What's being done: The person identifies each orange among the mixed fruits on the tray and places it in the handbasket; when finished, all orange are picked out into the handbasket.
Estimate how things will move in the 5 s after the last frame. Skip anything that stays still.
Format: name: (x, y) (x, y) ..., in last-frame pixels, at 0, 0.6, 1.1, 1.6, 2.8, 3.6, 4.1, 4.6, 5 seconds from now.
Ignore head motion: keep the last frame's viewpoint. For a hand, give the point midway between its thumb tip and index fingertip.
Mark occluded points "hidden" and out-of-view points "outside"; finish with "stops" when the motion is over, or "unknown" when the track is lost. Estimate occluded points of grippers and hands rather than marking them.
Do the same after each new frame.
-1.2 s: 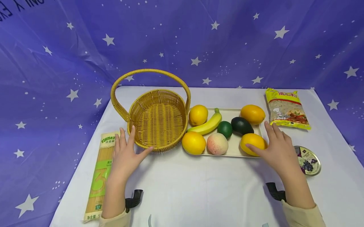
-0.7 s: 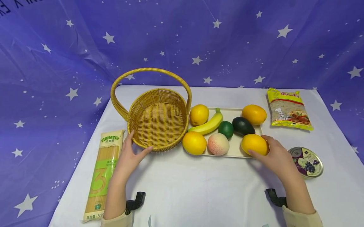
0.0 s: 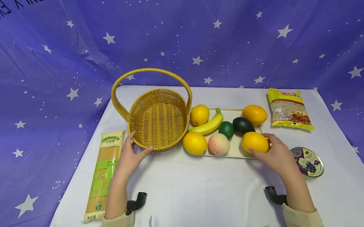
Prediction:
oval yellow-orange fruit: (255, 143) (224, 127) (181, 125) (157, 130) (154, 137) (160, 122) stops
right hand: (257, 142) (225, 126) (180, 123) (155, 129) (154, 132) (227, 94) (263, 99) (259, 108) (258, 110)

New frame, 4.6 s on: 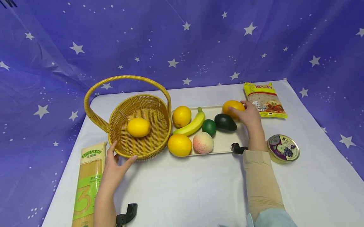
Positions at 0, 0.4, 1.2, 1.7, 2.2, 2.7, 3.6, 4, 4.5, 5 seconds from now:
oval deep orange fruit: (234, 110) (234, 109) (232, 105) (221, 102) (191, 106) (156, 125) (135, 143) (135, 143) (136, 144) (140, 145)
right hand: (236, 103) (236, 105) (236, 100) (223, 97) (192, 104) (154, 123) (134, 143) (133, 143) (135, 143) (151, 132)

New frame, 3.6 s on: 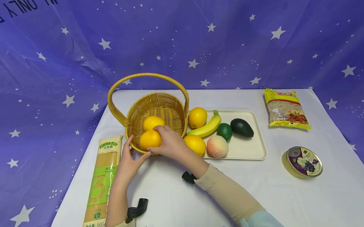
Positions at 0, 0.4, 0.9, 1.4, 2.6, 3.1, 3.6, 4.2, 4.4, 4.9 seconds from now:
round orange: (195, 146) (195, 146) (195, 146) (195, 146) (193, 147) (192, 146) (192, 145) (181, 131) (172, 129) (169, 127)
right hand: (150, 140) (149, 140) (151, 140) (168, 131) (189, 140) (187, 145) (188, 142) (177, 129) (168, 126) (165, 125)

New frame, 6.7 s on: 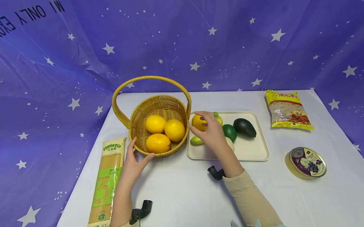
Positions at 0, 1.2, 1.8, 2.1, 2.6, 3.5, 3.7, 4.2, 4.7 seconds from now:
round orange: (201, 122) (200, 122) (200, 122) (201, 119) (203, 116) (169, 125) (155, 129) (138, 131) (138, 130)
right hand: (191, 120) (197, 117) (198, 118) (200, 115) (202, 112) (167, 121) (151, 124) (133, 129) (132, 128)

